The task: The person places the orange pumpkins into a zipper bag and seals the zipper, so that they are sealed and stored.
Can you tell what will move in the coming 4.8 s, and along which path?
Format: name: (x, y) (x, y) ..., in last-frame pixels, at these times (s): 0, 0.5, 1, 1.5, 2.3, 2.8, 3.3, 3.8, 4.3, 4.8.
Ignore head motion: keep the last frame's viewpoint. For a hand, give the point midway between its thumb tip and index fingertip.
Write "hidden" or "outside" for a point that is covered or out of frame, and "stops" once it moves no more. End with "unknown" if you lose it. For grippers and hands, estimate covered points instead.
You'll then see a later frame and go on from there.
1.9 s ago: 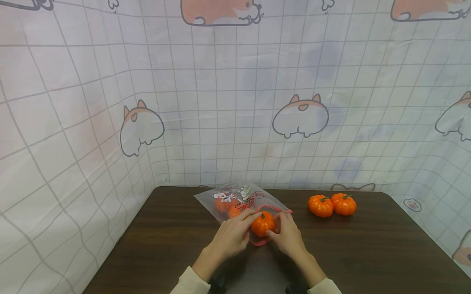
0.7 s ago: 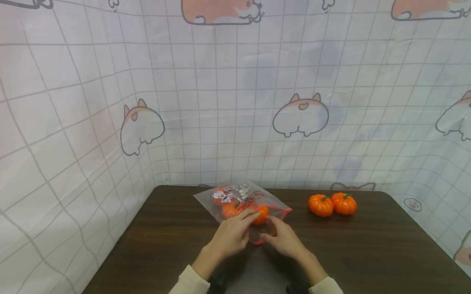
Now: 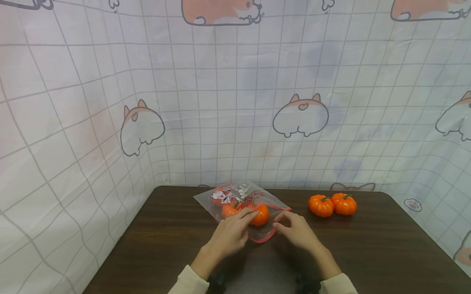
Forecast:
small orange pumpkin: (321, 206) (321, 206) (321, 206) (321, 206) (318, 204) (315, 205) (313, 209) (308, 211) (307, 211) (305, 216)
right hand: (272, 220) (299, 205) (317, 203) (321, 201) (315, 200) (312, 203) (310, 206) (306, 209) (305, 210) (302, 214)

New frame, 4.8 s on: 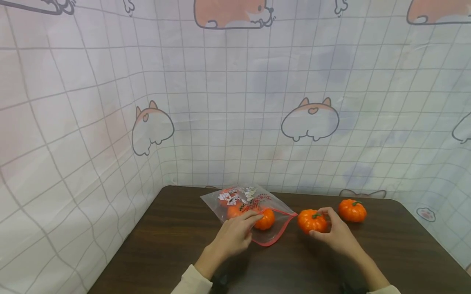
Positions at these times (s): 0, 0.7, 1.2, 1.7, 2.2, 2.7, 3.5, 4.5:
small orange pumpkin: (313, 221) (299, 228) (285, 234) (276, 236) (271, 234) (270, 229) (272, 229) (268, 225)
right hand: (309, 219) (298, 225) (284, 231) (274, 233) (269, 231) (268, 227) (273, 226) (274, 227)

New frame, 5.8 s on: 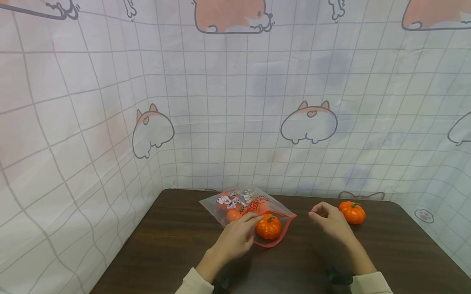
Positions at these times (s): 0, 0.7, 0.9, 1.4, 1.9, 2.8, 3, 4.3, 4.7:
small orange pumpkin: (352, 213) (352, 213) (352, 213) (352, 213) (352, 213) (351, 212) (351, 212) (347, 217) (337, 215)
right hand: (306, 210) (333, 206) (342, 208) (355, 210) (354, 208) (350, 206) (349, 206) (345, 213) (335, 212)

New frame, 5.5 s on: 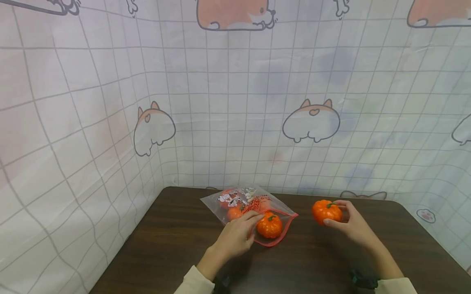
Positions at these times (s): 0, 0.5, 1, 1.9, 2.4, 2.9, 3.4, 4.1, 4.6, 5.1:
small orange pumpkin: (327, 212) (320, 214) (309, 216) (288, 232) (282, 239) (278, 237) (272, 232) (271, 232) (269, 233) (262, 232)
right hand: (325, 208) (318, 208) (309, 212) (286, 226) (282, 233) (278, 230) (271, 227) (268, 227) (269, 229) (270, 231)

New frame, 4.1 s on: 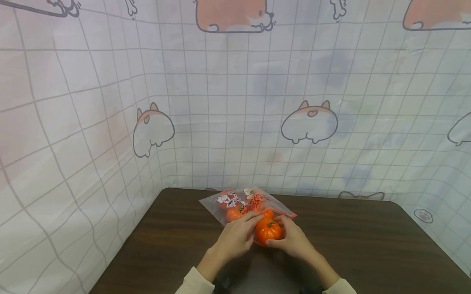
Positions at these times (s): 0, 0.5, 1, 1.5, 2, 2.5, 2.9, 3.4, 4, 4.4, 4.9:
small orange pumpkin: (266, 215) (266, 215) (266, 215) (266, 215) (266, 215) (266, 215) (262, 206) (265, 205) (269, 205) (276, 204) (275, 203)
small orange pumpkin: (269, 232) (267, 234) (261, 232) (257, 230) (258, 231) (258, 231) (263, 231) (265, 224) (269, 225) (271, 224) (272, 223)
left hand: (258, 222) (258, 223) (258, 223) (258, 223) (259, 224) (261, 228) (264, 235) (269, 239) (266, 244) (268, 240) (270, 235)
right hand: (267, 227) (267, 229) (268, 232) (263, 231) (269, 225) (276, 213) (281, 211) (288, 211) (292, 210) (286, 216) (276, 235)

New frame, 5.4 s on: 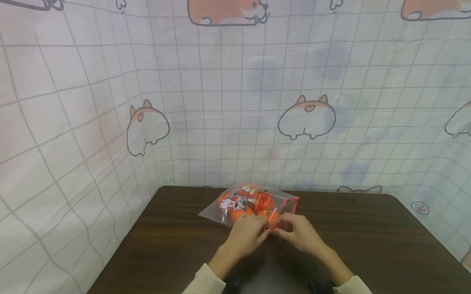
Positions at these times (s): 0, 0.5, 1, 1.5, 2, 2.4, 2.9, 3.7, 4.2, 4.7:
small orange pumpkin: (269, 217) (270, 215) (270, 214) (273, 217) (273, 217) (276, 215) stops
left hand: (267, 227) (268, 224) (267, 223) (267, 220) (267, 220) (266, 218) stops
right hand: (271, 227) (271, 224) (272, 223) (275, 222) (277, 222) (282, 221) (283, 220) (289, 218) stops

